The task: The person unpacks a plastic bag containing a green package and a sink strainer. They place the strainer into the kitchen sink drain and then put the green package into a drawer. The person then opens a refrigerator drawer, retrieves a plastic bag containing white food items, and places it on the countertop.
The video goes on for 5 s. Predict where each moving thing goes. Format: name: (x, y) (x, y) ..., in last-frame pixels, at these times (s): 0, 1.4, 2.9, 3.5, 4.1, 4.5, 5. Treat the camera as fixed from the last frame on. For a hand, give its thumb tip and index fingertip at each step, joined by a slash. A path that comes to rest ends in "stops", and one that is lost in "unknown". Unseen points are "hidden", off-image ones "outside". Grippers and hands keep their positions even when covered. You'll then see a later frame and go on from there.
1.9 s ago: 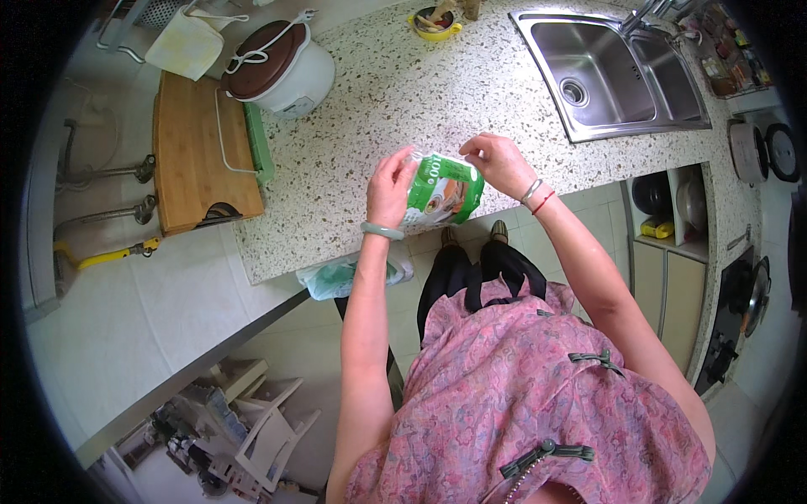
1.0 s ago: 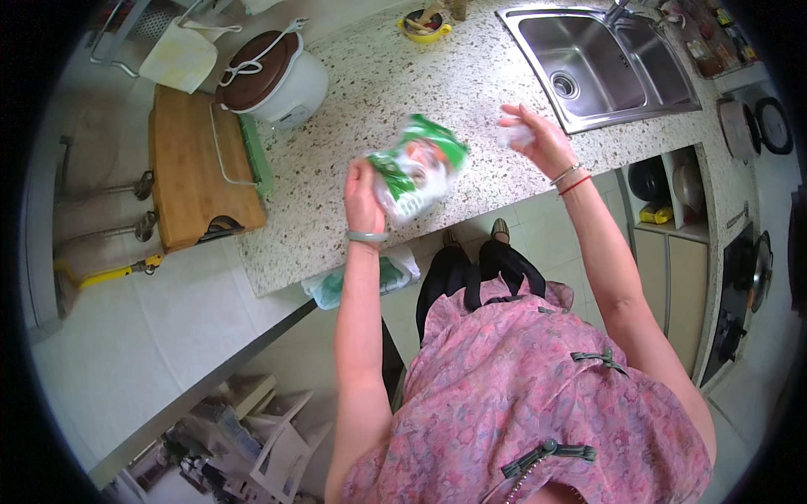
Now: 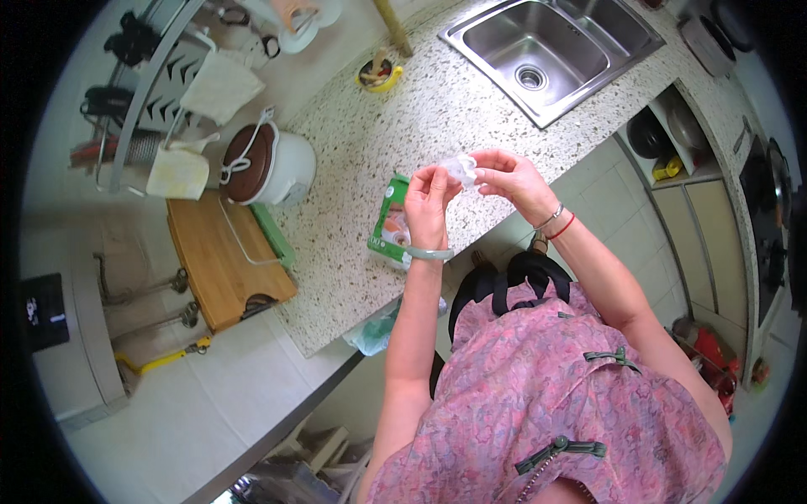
white mesh strainer net: (459, 169) (565, 87) (533, 98) (527, 84) (540, 58) (538, 77) (542, 61)
round metal sink strainer: (531, 77) (531, 77) (525, 95) (531, 72) (538, 48) (535, 65) (535, 67)
left hand: (439, 170)/(440, 169) (560, 89)/(549, 84) (524, 87)/(521, 94) (520, 67)/(510, 79) (533, 48)/(536, 55) (537, 67)/(528, 60) (532, 59)/(523, 52)
right hand: (479, 172)/(472, 158) (581, 74)/(580, 83) (526, 96)/(522, 95) (536, 69)/(533, 70) (552, 48)/(548, 44) (551, 43)/(546, 39) (556, 48)/(557, 45)

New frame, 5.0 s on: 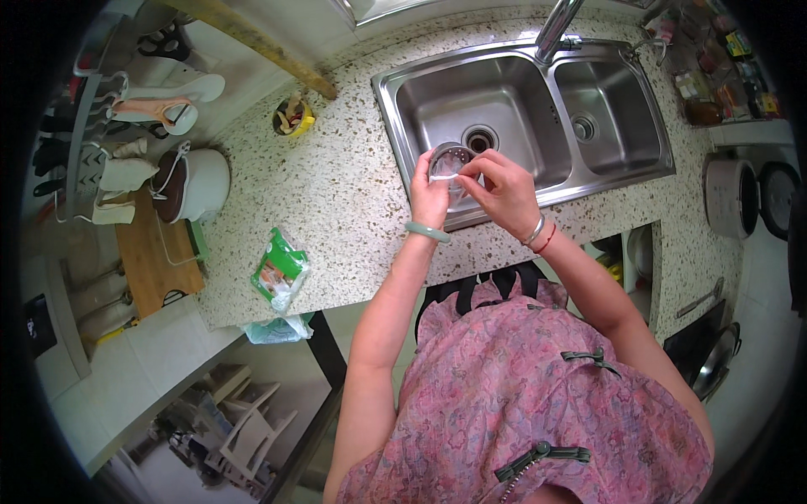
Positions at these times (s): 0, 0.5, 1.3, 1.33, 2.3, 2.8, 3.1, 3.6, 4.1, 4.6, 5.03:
white mesh strainer net: (448, 180) (450, 171) (456, 171) (455, 171) (473, 174) (469, 177) (471, 176) (463, 164) (434, 159) (434, 159) (445, 163)
round metal sink strainer: (453, 169) (451, 172) (455, 172) (455, 173) (477, 176) (474, 181) (473, 179) (464, 173) (433, 161) (431, 161) (440, 169)
left hand: (447, 164)/(443, 149) (447, 169)/(444, 153) (452, 160)/(454, 154) (451, 159)/(453, 153) (447, 175)/(451, 178) (437, 165)/(437, 148) (446, 169)/(448, 158) (460, 166)/(452, 140) (444, 158)/(440, 147) (438, 163)/(438, 152) (448, 164)/(440, 144)
right hand: (462, 181)/(470, 174) (477, 157)/(478, 157) (479, 147)/(471, 143) (477, 150)/(471, 141) (477, 165)/(475, 147) (471, 173)/(467, 152) (470, 173)/(471, 154) (471, 168)/(469, 149) (485, 155)/(472, 145) (469, 167)/(472, 158) (485, 155)/(488, 157)

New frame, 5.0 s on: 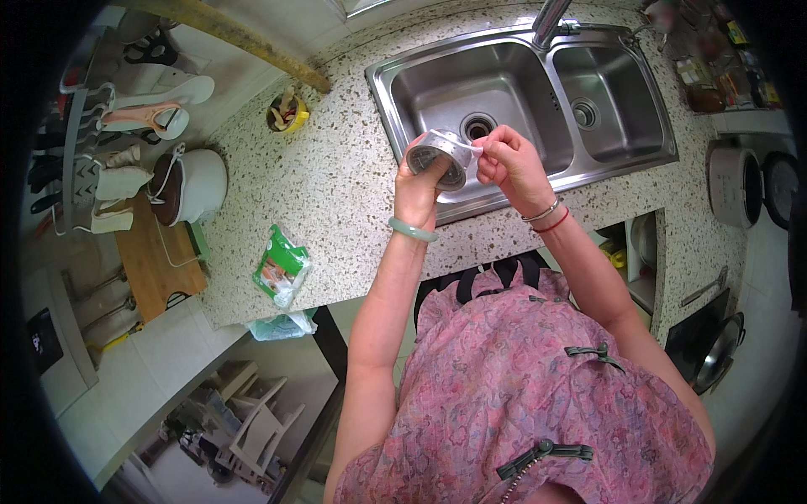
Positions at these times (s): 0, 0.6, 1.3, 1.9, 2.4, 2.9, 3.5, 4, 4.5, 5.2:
white mesh strainer net: (443, 155) (444, 158) (466, 162) (465, 158) (466, 159) (456, 149) (473, 153) (483, 137) stops
round metal sink strainer: (438, 161) (441, 164) (466, 169) (465, 165) (466, 165) (455, 150) (473, 154) (483, 138) stops
left hand: (446, 155)/(437, 136) (449, 157)/(434, 134) (472, 166)/(466, 140) (471, 161)/(462, 136) (469, 161)/(465, 123) (462, 142)/(458, 134) (478, 143)/(481, 140) (487, 132)/(480, 127) (475, 128)/(467, 121) (464, 125)/(473, 131)
right hand: (483, 146)/(486, 147) (473, 161)/(476, 161) (485, 140)/(484, 139) (488, 129)/(482, 138) (484, 130)/(481, 142) (492, 134)/(484, 138) (492, 142)/(487, 136) (498, 126)/(496, 119) (495, 121)/(492, 117) (497, 132)/(495, 127)

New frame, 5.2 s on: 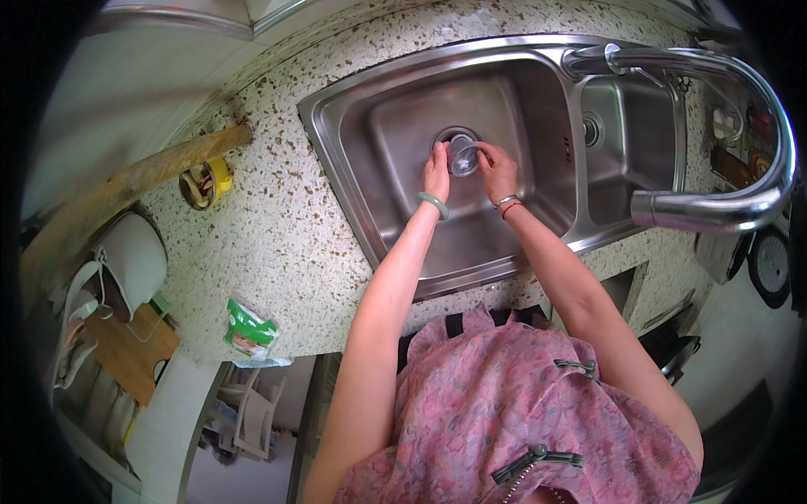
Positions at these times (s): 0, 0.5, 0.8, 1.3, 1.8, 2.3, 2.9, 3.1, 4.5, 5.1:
left hand: (438, 144)/(448, 143) (450, 163)/(442, 154) (447, 163)/(443, 150) (442, 158)/(439, 145) (445, 170)/(446, 156) (446, 172)/(448, 154) (444, 174)/(446, 158) (448, 180)/(450, 161) (338, 265)/(362, 229) (265, 350)/(275, 323)
right hand: (480, 152)/(477, 144) (474, 150)/(472, 145) (475, 147)/(474, 142) (473, 146)/(472, 141) (469, 169)/(461, 154) (459, 168)/(459, 162) (465, 179)/(452, 155) (461, 173)/(450, 154) (455, 202)/(395, 205) (258, 302)/(248, 300)

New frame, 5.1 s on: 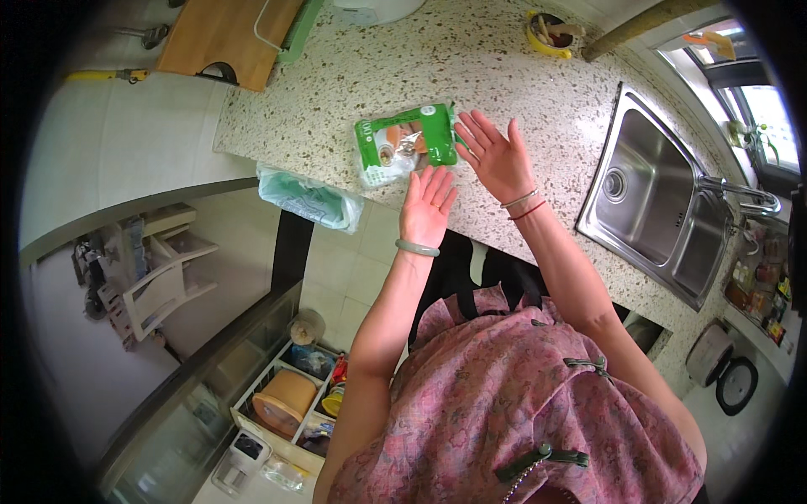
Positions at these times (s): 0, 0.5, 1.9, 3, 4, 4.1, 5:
green and white plastic package: (405, 144) (412, 142) (393, 223) (399, 258) (344, 219) (342, 218) (350, 189)
teal bin lined with a plastic bag: (310, 199) (310, 199) (310, 199) (314, 196) (282, 227) stops
left hand: (410, 172)/(431, 165) (384, 133)/(379, 122) (370, 216)/(364, 203) (330, 226)/(331, 223) (278, 258)/(277, 262) (278, 258)/(278, 261) (319, 229)/(323, 217)
right hand: (517, 120)/(472, 114) (493, 113)/(467, 109) (394, 230)/(394, 203) (405, 257)/(409, 243) (354, 210)/(344, 210) (351, 210)/(341, 211) (359, 184)/(355, 183)

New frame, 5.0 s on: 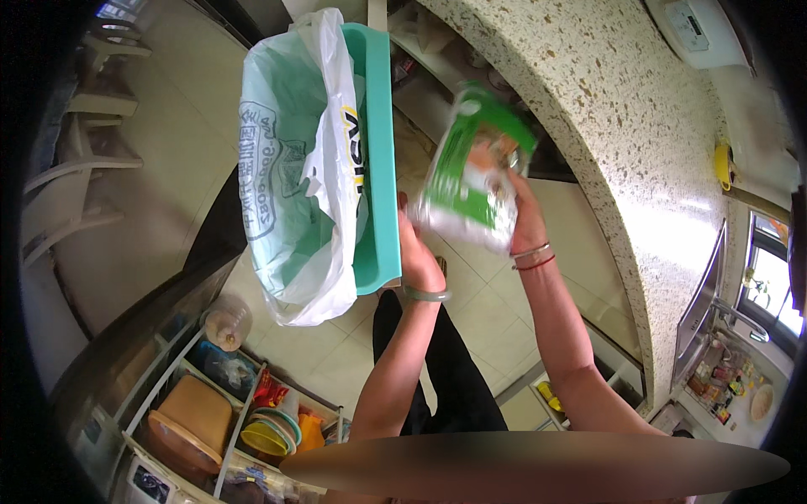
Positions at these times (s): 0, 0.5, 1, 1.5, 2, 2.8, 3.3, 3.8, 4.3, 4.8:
green and white plastic package: (477, 170) (439, 53) (425, 27) hidden hidden hidden hidden hidden hidden hidden
teal bin lined with a plastic bag: (319, 170) (319, 170) (319, 170) (319, 170) (319, 170) (319, 170) (319, 170) (375, 171) (389, 152) (416, 149)
beige cabinet door: (377, 18) (377, 18) (377, 18) (377, 18) (377, 18) (377, 18) (377, 18) (383, 10) (390, 2) outside
left hand: (393, 214)/(387, 191) (444, 101)/(414, 81) (452, 85)/(430, 58) (461, 101)/(444, 65) (471, 131)/(463, 107) (467, 134)/(470, 119) (467, 146)/(461, 124) (504, 211)/(500, 191) (470, 286)/(459, 230) (470, 289)/(458, 254)
right hand: (510, 174)/(490, 166) (512, 63)/(493, 52) (510, 24)/(501, 19) (481, 30)/(487, 27) (501, 127)/(494, 121) (475, 102)/(464, 109) (502, 125)/(492, 128) (442, 209)/(474, 161) (475, 186)/(481, 160) (518, 205)/(529, 189)

